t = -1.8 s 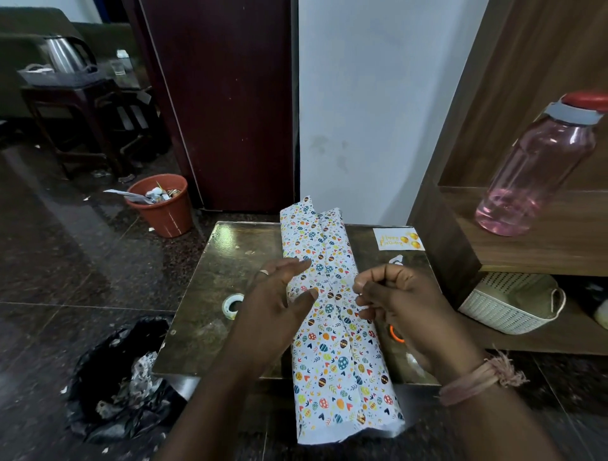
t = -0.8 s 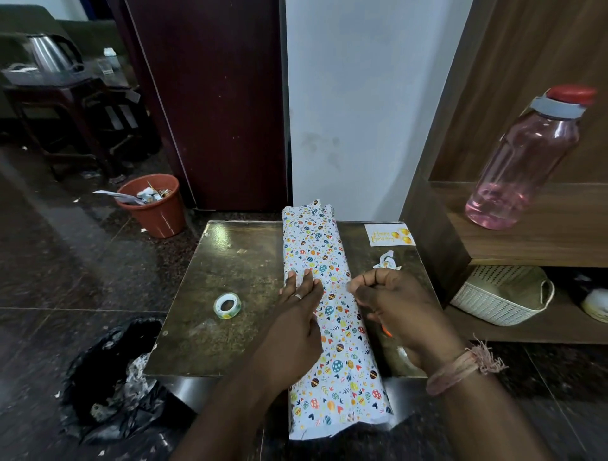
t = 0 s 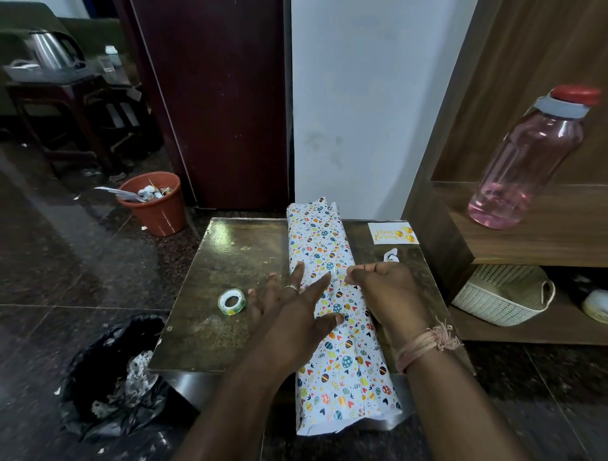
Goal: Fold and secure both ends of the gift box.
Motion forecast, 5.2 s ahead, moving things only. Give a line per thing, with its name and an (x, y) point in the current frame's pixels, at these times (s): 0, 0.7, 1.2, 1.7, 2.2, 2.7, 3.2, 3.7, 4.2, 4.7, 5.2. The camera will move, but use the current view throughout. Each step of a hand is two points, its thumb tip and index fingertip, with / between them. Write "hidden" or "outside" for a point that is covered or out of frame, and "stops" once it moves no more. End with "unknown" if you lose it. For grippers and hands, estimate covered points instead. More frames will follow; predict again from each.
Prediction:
small roll of clear tape: (231, 301) (231, 301) (231, 301) (231, 301) (231, 301) (231, 301) (235, 289) (313, 279) (313, 279) (307, 290) (298, 306)
left hand: (340, 312)/(329, 268) (338, 308)/(330, 277) (326, 313)/(332, 263) (335, 304)/(332, 262) (267, 302)/(256, 254) (244, 308)/(239, 269) (243, 295)/(245, 272) (302, 285)/(313, 268) (301, 285)/(315, 264) (309, 288)/(326, 271) (301, 311)/(341, 278)
right hand: (350, 271)/(345, 277) (343, 268)/(351, 276) (345, 268)/(354, 273) (354, 270)/(358, 272) (401, 270)/(397, 270) (358, 273)/(358, 275) (348, 269)/(347, 273) (329, 277)/(323, 261) (333, 278)/(322, 275) (333, 279)/(331, 280) (347, 271)/(341, 271)

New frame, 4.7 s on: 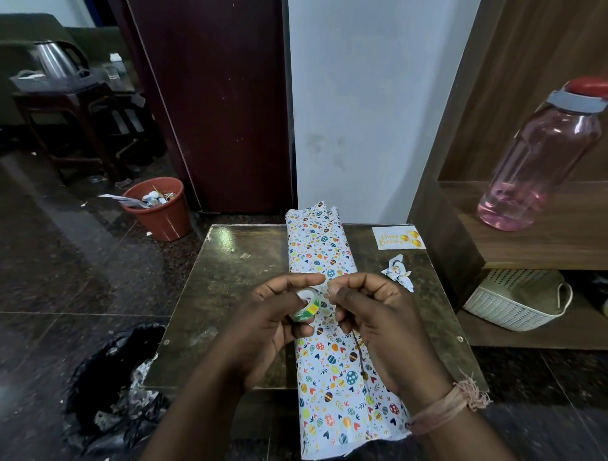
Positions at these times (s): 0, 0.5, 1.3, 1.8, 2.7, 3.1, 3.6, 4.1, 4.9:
small roll of clear tape: (305, 305) (296, 322) (294, 317) (291, 314) (283, 306) (289, 312) (285, 314) (302, 317) (307, 324)
orange-handled scissors: hidden hidden (396, 320) (384, 280) (339, 334) (339, 330) (367, 293) (403, 307) hidden
left hand: (308, 301)/(326, 282) (299, 328)/(341, 291) (300, 324)/(336, 290) (301, 325)/(335, 286) (302, 314)/(332, 286) (308, 322)/(343, 295) (305, 320)/(338, 289) (306, 326)/(337, 279) (311, 329)/(339, 281)
right hand: (333, 291)/(330, 293) (348, 283)/(341, 283) (409, 325)/(420, 328) (388, 296)/(395, 314) (342, 358)/(339, 378) (344, 350)/(341, 365) (369, 320)/(363, 333) (409, 316)/(424, 336) (321, 298)/(312, 303)

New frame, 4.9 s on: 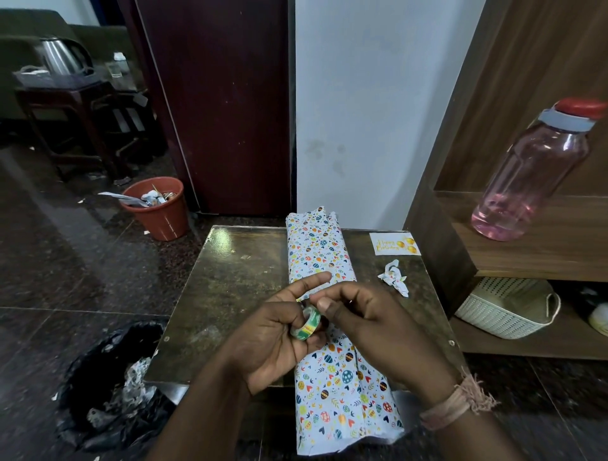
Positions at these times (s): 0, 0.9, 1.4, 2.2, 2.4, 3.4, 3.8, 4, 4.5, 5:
small roll of clear tape: (307, 323) (305, 314) (306, 302) (413, 298) hidden hidden (416, 306) stops
short strip of clear tape: hidden hidden (306, 245) (322, 279) (326, 288) hidden hidden hidden hidden (349, 326)
left hand: (310, 328)/(337, 283) (310, 313)/(323, 258) (311, 302)/(311, 248) (309, 297)/(319, 266) (326, 300)/(339, 286) (322, 304)/(320, 261) (340, 341)/(344, 321) (347, 341)/(348, 321) (345, 329)/(353, 329) (336, 321)/(337, 350)
right hand: (321, 298)/(311, 303) (317, 295)/(316, 309) (312, 310)/(321, 284) (403, 302)/(406, 285) (363, 283)/(361, 281) (362, 312)/(361, 311) (364, 331)/(362, 330) (360, 335)/(361, 337) (358, 339)/(366, 345) (354, 329)/(360, 334)

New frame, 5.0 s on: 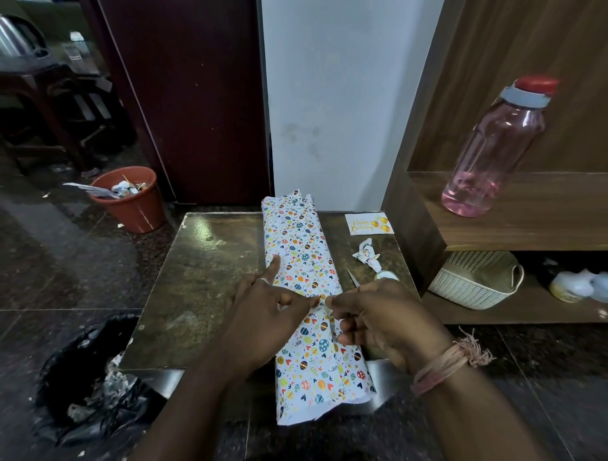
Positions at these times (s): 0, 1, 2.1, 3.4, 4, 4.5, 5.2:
gift box wrapped in patterned paper: (310, 304) (310, 304) (310, 304) (307, 323) stops
small roll of clear tape: (387, 278) (387, 278) (387, 278) hidden (378, 279) (338, 268) (322, 265)
short strip of clear tape: (323, 302) (326, 304) (328, 317) hidden hidden hidden hidden
left hand: (310, 298)/(311, 326) (315, 302)/(312, 326) (329, 317)/(325, 294) (287, 279)/(251, 256) (297, 290)/(288, 267) (296, 282)/(270, 248) (306, 271)/(299, 249)
right hand: (327, 305)/(334, 310) (328, 312)/(339, 317) (331, 317)/(352, 324) (361, 283)/(356, 283) (388, 290)/(379, 285) (339, 284)/(337, 278) (325, 283)/(324, 274)

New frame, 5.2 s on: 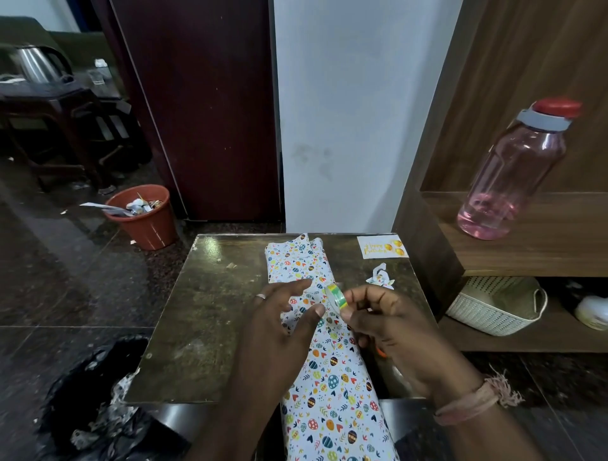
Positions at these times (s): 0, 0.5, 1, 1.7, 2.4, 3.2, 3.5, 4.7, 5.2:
small roll of clear tape: (336, 297) (321, 300) (318, 308) (300, 314) (302, 327) hidden hidden (281, 322) (274, 319)
orange-handled scissors: (380, 350) (380, 350) (380, 350) hidden hidden hidden hidden (352, 284) (334, 338)
left hand: (319, 302)/(312, 278) (334, 313)/(324, 277) (331, 320)/(330, 288) (324, 309)/(326, 293) (336, 319)/(332, 330) (333, 323)/(344, 286) (329, 326)/(345, 287) (304, 305)/(321, 283) (295, 302)/(322, 285)
right hand: (339, 315)/(337, 305) (333, 319)/(328, 305) (338, 304)/(334, 305) (336, 290)/(334, 294) (340, 290)/(334, 293) (339, 285)/(334, 291) (346, 284)/(356, 280) (356, 305)/(350, 317) (338, 362)/(330, 376)

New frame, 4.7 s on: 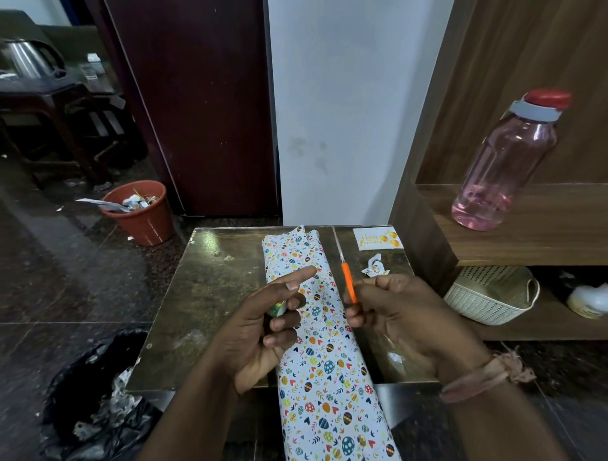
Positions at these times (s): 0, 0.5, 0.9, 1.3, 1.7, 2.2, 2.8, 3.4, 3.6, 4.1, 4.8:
small roll of clear tape: (277, 308) (271, 305) (275, 308) (279, 311) (290, 309) (299, 303) (306, 308) (297, 297) (297, 291) (368, 275) hidden
orange-handled scissors: (346, 271) (329, 320) (322, 323) (324, 313) (376, 285) (372, 317) hidden hidden hidden (375, 319) hidden
short strip of clear tape: hidden hidden hidden hidden hidden hidden hidden hidden hidden (299, 276) (310, 269)
left hand: (300, 292)/(317, 272) (291, 289)/(318, 274) (297, 290)/(325, 281) (300, 296)/(329, 285) (303, 293)/(320, 275) (315, 303)/(322, 270) (326, 315)/(335, 284) (320, 301)/(319, 261) (318, 291)/(310, 250) (314, 281)/(304, 253) (307, 288)/(317, 266)
right hand: (351, 293)/(345, 305) (332, 346)/(325, 359) (327, 342)/(319, 359) (328, 335)/(323, 347) (364, 301)/(376, 318) (380, 306)/(392, 322) (316, 296)/(314, 302) (315, 292)/(313, 293) (321, 284)/(316, 277) (370, 285)/(378, 266) (345, 270)/(340, 273)

